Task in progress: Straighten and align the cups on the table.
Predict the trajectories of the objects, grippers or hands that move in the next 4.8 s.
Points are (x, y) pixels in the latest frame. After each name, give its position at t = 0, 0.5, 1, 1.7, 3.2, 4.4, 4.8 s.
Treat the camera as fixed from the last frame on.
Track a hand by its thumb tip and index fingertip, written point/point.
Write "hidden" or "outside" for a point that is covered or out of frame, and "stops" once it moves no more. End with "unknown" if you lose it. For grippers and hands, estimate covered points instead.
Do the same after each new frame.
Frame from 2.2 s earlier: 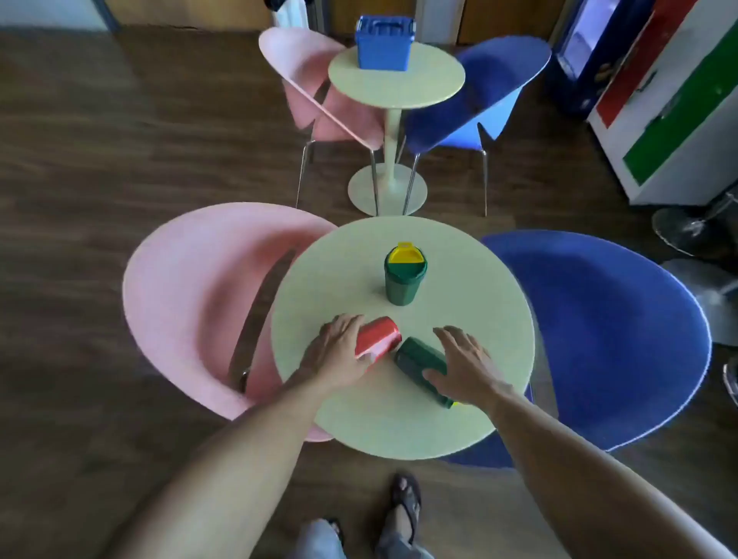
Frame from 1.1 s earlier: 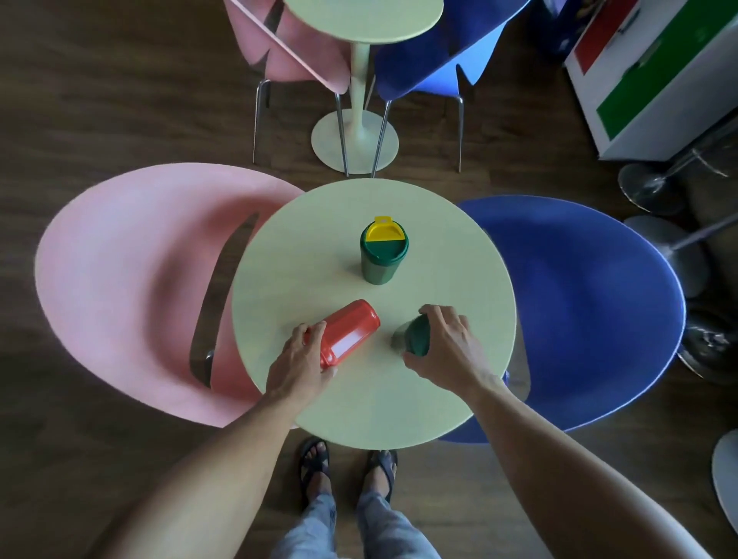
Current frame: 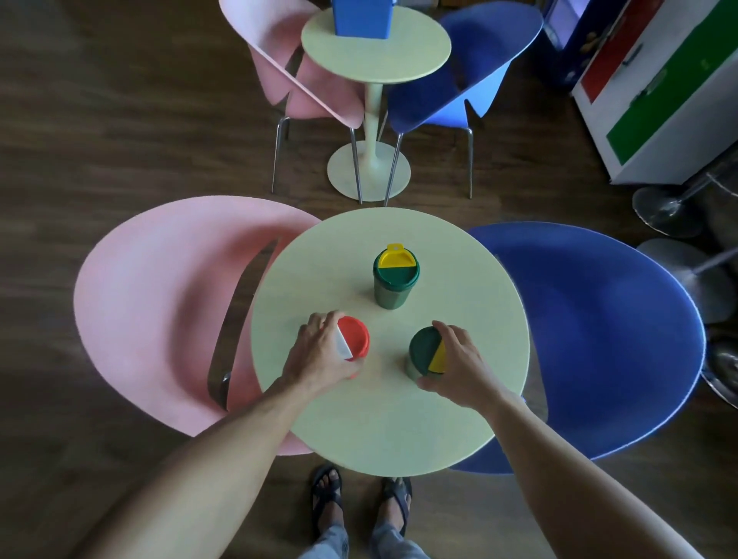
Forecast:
red cup with white lid flap: (351, 341) (363, 349) (373, 354) (373, 355) (373, 352) (373, 339) (374, 339)
green cup with yellow lid flap: (395, 275) (395, 275) (395, 275) (393, 274) (399, 297) stops
left hand: (366, 362)/(343, 316) (375, 377)/(355, 321) (388, 385)/(363, 326) (388, 379)/(361, 322) (385, 379)/(359, 323) (386, 366)/(361, 311) (386, 364)/(363, 312)
right hand: (418, 378)/(435, 319) (411, 376)/(431, 325) (395, 376)/(423, 326) (384, 274)/(407, 243) (408, 386)/(433, 331) (414, 369)/(434, 318) (412, 368)/(432, 318)

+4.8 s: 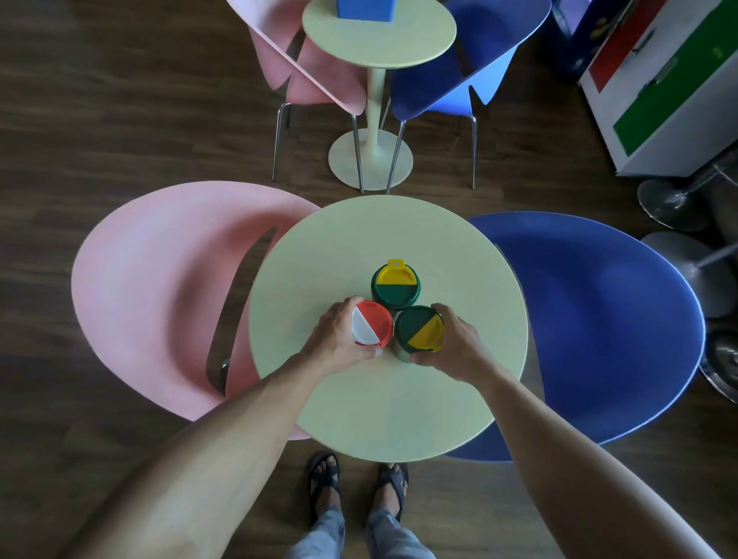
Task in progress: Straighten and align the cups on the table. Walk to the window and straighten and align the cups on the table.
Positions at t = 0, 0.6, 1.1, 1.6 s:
left hand: (382, 352)/(361, 299) (379, 327)/(356, 283) (419, 354)/(410, 322) outside/(614, 535)
right hand: (409, 356)/(430, 307) (416, 337)/(442, 297) (470, 362)/(481, 329) outside

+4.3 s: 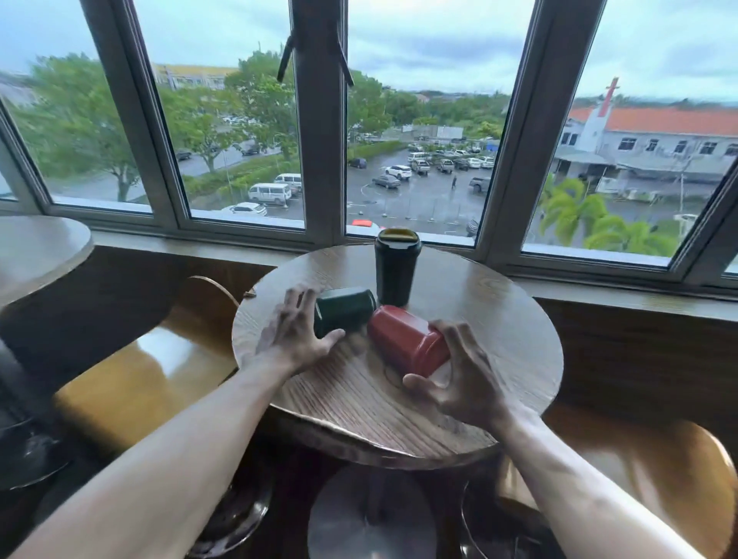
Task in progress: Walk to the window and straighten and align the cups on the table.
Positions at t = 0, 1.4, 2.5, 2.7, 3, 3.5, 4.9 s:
green cup with yellow lid flap: (339, 311) (338, 296) (378, 323) stops
red cup with white lid flap: (407, 340) (439, 336) (435, 329) (435, 328) (436, 324) stops
left hand: (343, 333)/(322, 290) (344, 299)/(314, 260) (402, 315)/(375, 282) (406, 313)/(376, 280) (405, 300)/(382, 269) (403, 307)/(384, 279) (395, 312)/(374, 266)
right hand: (403, 380)/(428, 325) (411, 317)/(425, 282) (413, 312)/(426, 273) (410, 306)/(424, 271) (400, 241)/(418, 231) (372, 246)/(389, 223) (427, 313)/(439, 279)

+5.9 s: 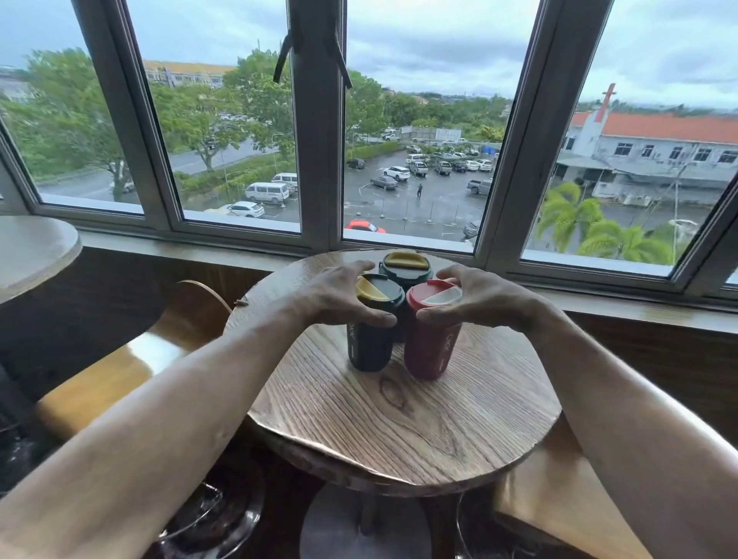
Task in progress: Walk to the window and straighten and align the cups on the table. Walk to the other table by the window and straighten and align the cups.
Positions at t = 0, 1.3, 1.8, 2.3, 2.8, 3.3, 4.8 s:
green cup with yellow lid flap: (374, 325) (379, 365) hidden hidden hidden hidden hidden
red cup with white lid flap: (432, 330) (450, 371) hidden hidden hidden hidden hidden
left hand: (395, 320)/(374, 262) outside outside outside outside outside outside
right hand: (417, 315)/(430, 279) outside/(247, 537) outside outside outside outside outside

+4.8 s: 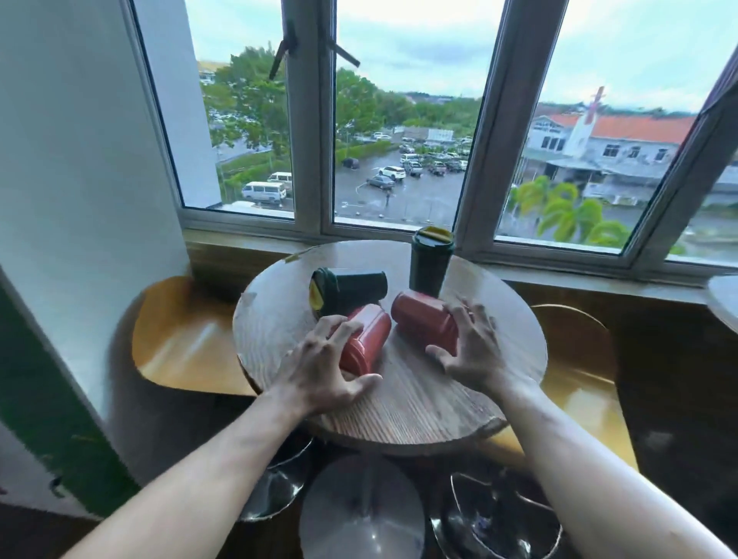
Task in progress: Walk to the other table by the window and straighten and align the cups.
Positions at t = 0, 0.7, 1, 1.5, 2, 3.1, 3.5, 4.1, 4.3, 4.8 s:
red cup with white lid flap: (364, 338) (365, 340) (366, 339) (365, 339) (371, 316) (363, 333) (360, 327) stops
red cup with white lid flap: (426, 319) (451, 326) (442, 331) (443, 331) (442, 329) (419, 337) stops
green cup with yellow lid flap: (347, 289) (347, 289) (347, 289) (347, 289) (347, 289) (347, 289) (347, 289) (354, 280) (352, 281) (356, 264)
left hand: (380, 379)/(359, 321) (373, 386)/(359, 320) (376, 386)/(360, 317) (370, 379)/(352, 316) (389, 310)/(381, 277) (380, 335)/(378, 289) (383, 291)/(375, 273) (358, 292)/(345, 252) (345, 306)/(337, 260) (350, 271)/(362, 235)
right hand: (427, 352)/(445, 307) (444, 328)/(449, 283) (422, 324)/(429, 274) (428, 326)/(435, 276) (428, 325)/(436, 279) (398, 336)/(411, 287) (409, 270)/(424, 264) (412, 249)/(421, 219) (416, 255)/(419, 227) (415, 256)/(419, 228)

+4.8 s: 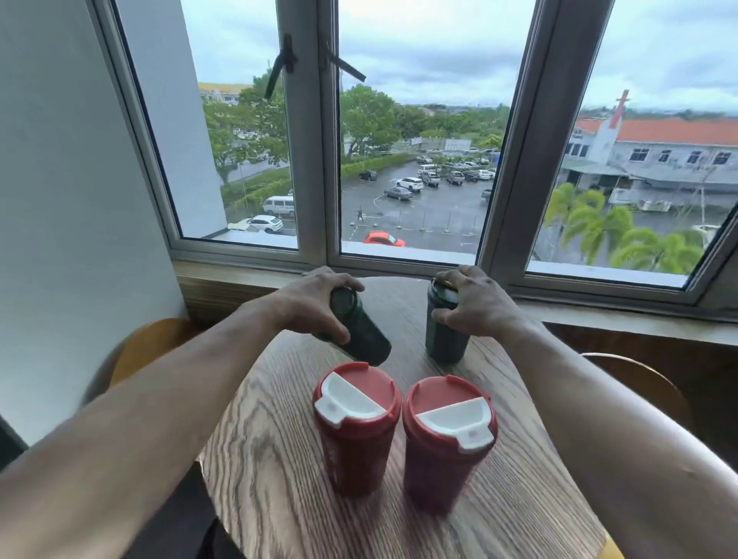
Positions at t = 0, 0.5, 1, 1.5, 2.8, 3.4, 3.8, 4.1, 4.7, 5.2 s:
red cup with white lid flap: (356, 426) (356, 426) (356, 426) (356, 426) (359, 438) (368, 411) (367, 396) (366, 396) (364, 400) (360, 408)
red cup with white lid flap: (445, 441) (445, 441) (445, 441) (445, 441) (440, 445) (440, 415) (436, 402) (435, 402) (434, 405) (433, 413)
green cup with yellow lid flap: (356, 328) (386, 328) (376, 326) (375, 330) (375, 318) stops
green cup with yellow lid flap: (447, 323) (448, 322) (446, 330) (436, 334) (437, 324) stops
left hand: (347, 341)/(364, 289) (396, 343)/(423, 286) (393, 332)/(382, 295) (390, 342)/(384, 301) (382, 464)/(398, 372) (382, 431)/(384, 363) (378, 402)/(377, 344) (379, 404)/(376, 344) (388, 408)/(380, 340) (388, 362)/(383, 315)
right hand: (433, 314)/(437, 275) (432, 315)/(438, 275) (429, 330)/(443, 282) (410, 344)/(435, 293) (396, 405)/(414, 351) (416, 414)/(446, 368) (411, 400)/(448, 358) (410, 401)/(444, 354) (412, 404)/(444, 352) (413, 372)/(439, 321)

